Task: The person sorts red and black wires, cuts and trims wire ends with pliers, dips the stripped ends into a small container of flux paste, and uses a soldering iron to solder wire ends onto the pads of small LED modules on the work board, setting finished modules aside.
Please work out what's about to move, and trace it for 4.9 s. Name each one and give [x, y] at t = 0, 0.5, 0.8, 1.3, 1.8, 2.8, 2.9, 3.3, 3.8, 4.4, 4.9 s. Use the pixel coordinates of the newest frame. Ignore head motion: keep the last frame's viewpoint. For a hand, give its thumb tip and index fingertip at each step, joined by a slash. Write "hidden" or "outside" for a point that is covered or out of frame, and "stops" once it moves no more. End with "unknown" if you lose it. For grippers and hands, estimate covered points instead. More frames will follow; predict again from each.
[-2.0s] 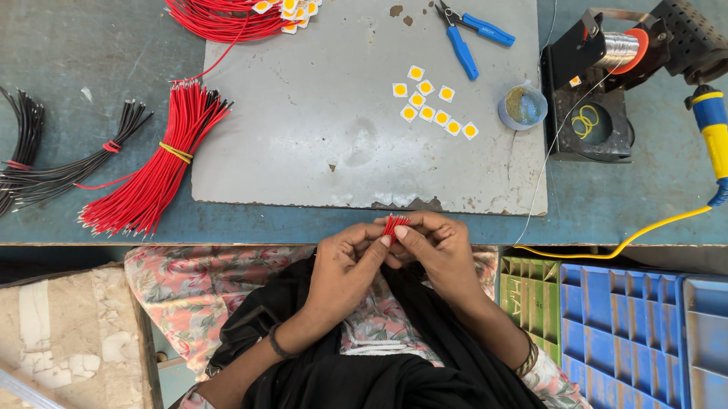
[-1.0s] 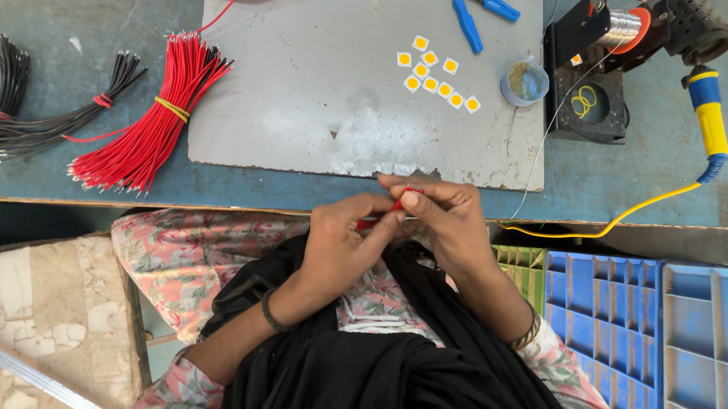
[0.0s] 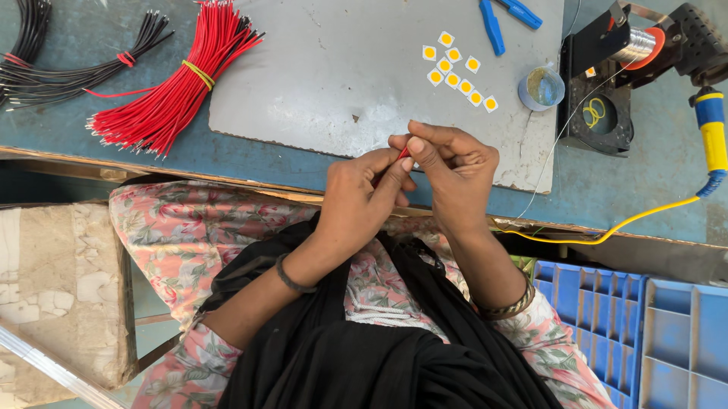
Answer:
small bunch of red wires: [403, 155] [403, 196] [397, 202] [416, 210] [441, 229] [447, 237] [446, 238] [448, 236] [438, 233] [422, 224] [421, 218]
small blue flux cup: [540, 89] [540, 89] [539, 90] [518, 184] [480, 227] [473, 231] [472, 230] [478, 228] [484, 222] [480, 222] [478, 224]
left hand: [411, 159]/[409, 168] [404, 201]/[403, 204] [395, 206]/[401, 207] [416, 209]/[410, 220] [444, 228]/[428, 236] [446, 241]/[426, 243] [444, 242]/[426, 245] [445, 239]/[428, 241] [437, 233]/[434, 233] [435, 225]/[421, 227] [431, 219]/[429, 203]
right hand: [414, 141]/[413, 127] [516, 114]/[545, 90] [514, 111]/[607, 47] [491, 204]/[580, 165] [464, 240]/[507, 209] [458, 240]/[536, 230] [457, 240]/[536, 230] [466, 243]/[539, 222] [471, 237]/[550, 216] [465, 238]/[546, 214] [462, 239]/[546, 218]

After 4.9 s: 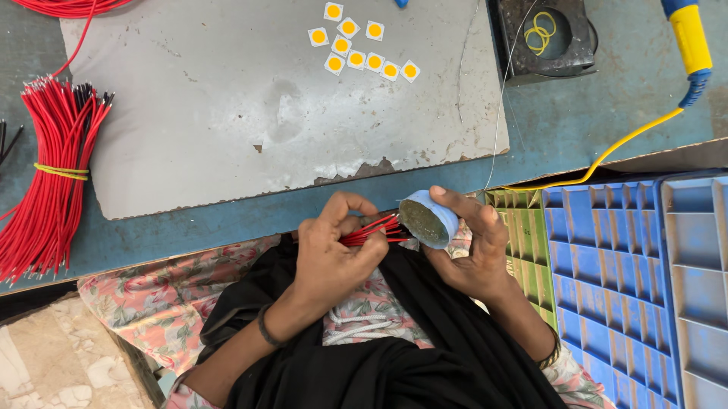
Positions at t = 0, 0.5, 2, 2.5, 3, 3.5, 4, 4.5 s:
small bunch of red wires: [364, 234] [365, 232] [368, 236] [371, 236] [368, 235] [368, 236] [363, 232] [349, 234]
left hand: [375, 232]/[368, 215] [378, 231]/[370, 213] [381, 234]/[377, 225] [383, 235]/[381, 224] [382, 232]/[368, 233] [381, 234]/[366, 237] [379, 229]/[379, 223] [367, 234]/[365, 234]

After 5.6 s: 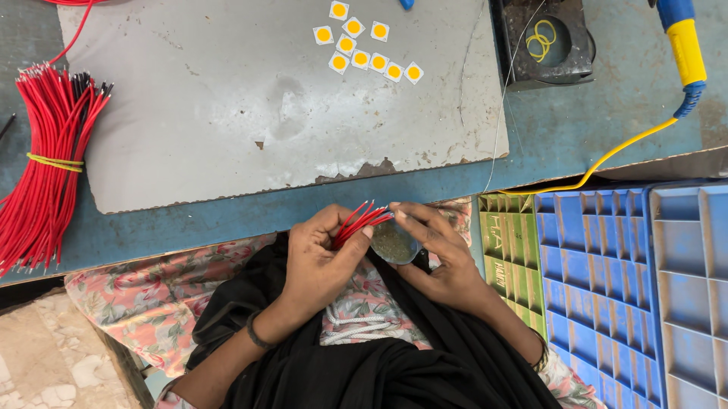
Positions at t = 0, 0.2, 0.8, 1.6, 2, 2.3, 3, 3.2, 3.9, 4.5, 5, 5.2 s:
small bunch of red wires: [349, 231] [349, 231] [350, 237] [363, 244] [363, 244] [361, 243] [323, 245] [243, 259] [219, 150] [218, 109] [231, 122] [230, 122]
small blue flux cup: [395, 239] [393, 239] [410, 226] [409, 233] [407, 235] [414, 230] [498, 120] [485, 50] stops
yellow and blue soldering iron: [676, 14] [676, 14] [676, 14] [676, 14] [676, 14] [676, 14] [676, 14] [676, 14] [676, 14] [719, 69] [372, 25] outside
left hand: [368, 230]/[366, 235] [368, 229]/[367, 233] [366, 237]/[362, 246] [377, 248]/[366, 253] [378, 246]/[366, 249] [375, 247]/[364, 252] [333, 258]/[323, 263] [260, 269]/[254, 276] [243, 135]/[227, 141] [245, 100]/[239, 103] [262, 118]/[249, 119] [262, 118]/[248, 119]
right hand: [394, 263]/[394, 213] [394, 263]/[393, 213] [405, 251]/[454, 189] [406, 246]/[487, 216] [406, 250]/[484, 221] [411, 246]/[493, 213] [471, 145]/[592, 96] [465, 75]/[575, 3] [718, 19]/[671, 31] outside [356, 65]/[377, 4] [319, 40]/outside

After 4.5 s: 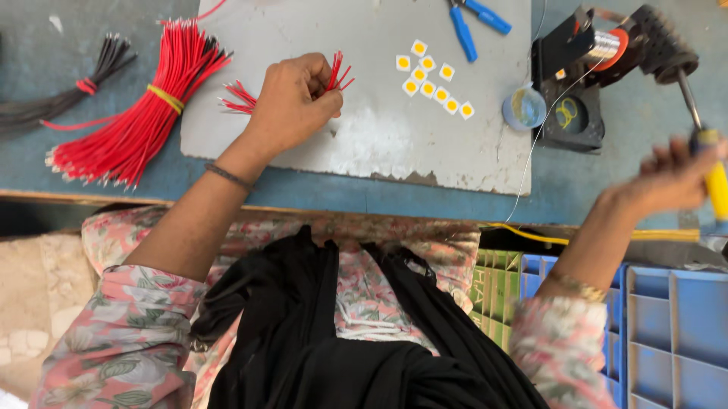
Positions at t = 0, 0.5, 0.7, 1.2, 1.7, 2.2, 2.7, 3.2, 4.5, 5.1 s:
small bunch of red wires: [307, 95] [314, 109] [313, 108] [309, 142] [311, 156] [315, 161] [327, 159] stops
yellow and blue soldering iron: [709, 153] [477, 43] [423, 18] [407, 97] [395, 130] [407, 125] [411, 125] [413, 127] [460, 156] [455, 156]
white and yellow LED module: [411, 86] [411, 86] [408, 90] [387, 135] [376, 156] stops
white and yellow LED module: [403, 62] [403, 62] [402, 64] [374, 120] hidden hidden hidden [389, 141] stops
white and yellow LED module: [419, 48] [419, 48] hidden hidden hidden [397, 115] stops
white and yellow LED module: [428, 89] [428, 89] [428, 94] [430, 109] stops
left hand: [332, 94]/[325, 96] [340, 113]/[328, 111] [341, 113]/[328, 111] [338, 149]/[325, 145] [339, 159]/[326, 156] [345, 166]/[335, 160] [352, 167]/[355, 152] [357, 168]/[360, 155] stops
right hand: outside/[721, 122] [435, 88]/[468, 47] [401, 65]/[408, 21] [401, 140]/[394, 114] [376, 166]/[380, 138] [380, 164]/[391, 135] [381, 162]/[394, 134] [388, 163]/[398, 137] [476, 179]/[479, 169] [470, 173]/[471, 170]

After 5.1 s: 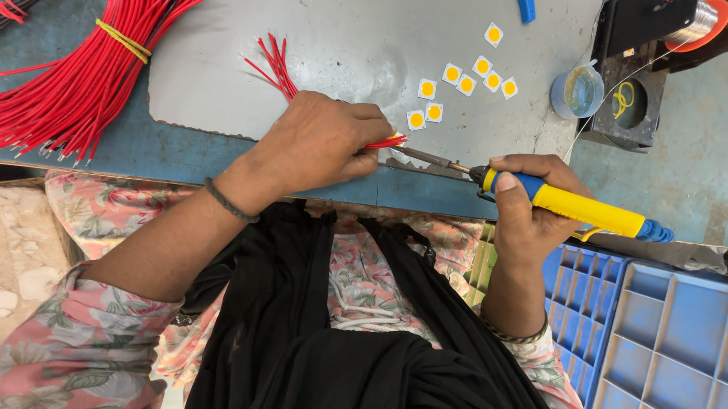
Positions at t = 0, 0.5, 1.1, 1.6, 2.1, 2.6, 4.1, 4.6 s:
yellow and blue soldering iron: [521, 187] [523, 184] [581, 195] [694, 208] [676, 197] [659, 187] [529, 163] [536, 168]
right hand: [507, 175]/[507, 169] [507, 173]/[510, 163] [572, 183]/[569, 175] [688, 200]/[676, 197] [674, 188]/[666, 184] [654, 177]/[648, 175] [516, 153]/[520, 145] [524, 160]/[530, 150]

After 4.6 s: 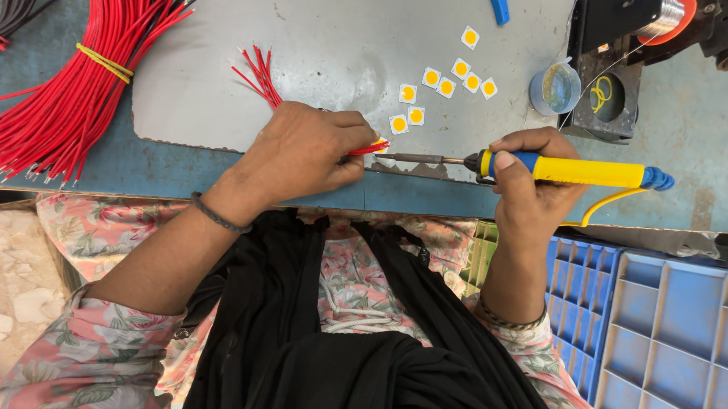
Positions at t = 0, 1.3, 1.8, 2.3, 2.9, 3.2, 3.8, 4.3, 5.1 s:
small bunch of red wires: [323, 144] [310, 118] [324, 134] [335, 148] [338, 144] stops
yellow and blue soldering iron: [516, 165] [435, 133] [442, 123] [430, 122] [519, 152] [561, 188] [516, 181] [510, 179] [505, 190]
white and yellow LED module: [380, 144] [326, 24] stops
white and yellow LED module: [398, 124] [398, 123] [391, 146] stops
left hand: [356, 159]/[365, 142] [348, 119]/[348, 97] [352, 145]/[351, 131] [363, 165]/[369, 142] [362, 159]/[374, 141] [359, 158]/[375, 140] [358, 157]/[375, 139] [360, 159]/[374, 141] [363, 159]/[368, 144]
right hand: [505, 158]/[510, 148] [414, 143]/[423, 123] [404, 145]/[427, 113] [397, 152]/[416, 116] [509, 168]/[534, 130] [582, 186]/[566, 169] [512, 170]/[509, 164] [505, 169]/[502, 168] [493, 180]/[491, 176]

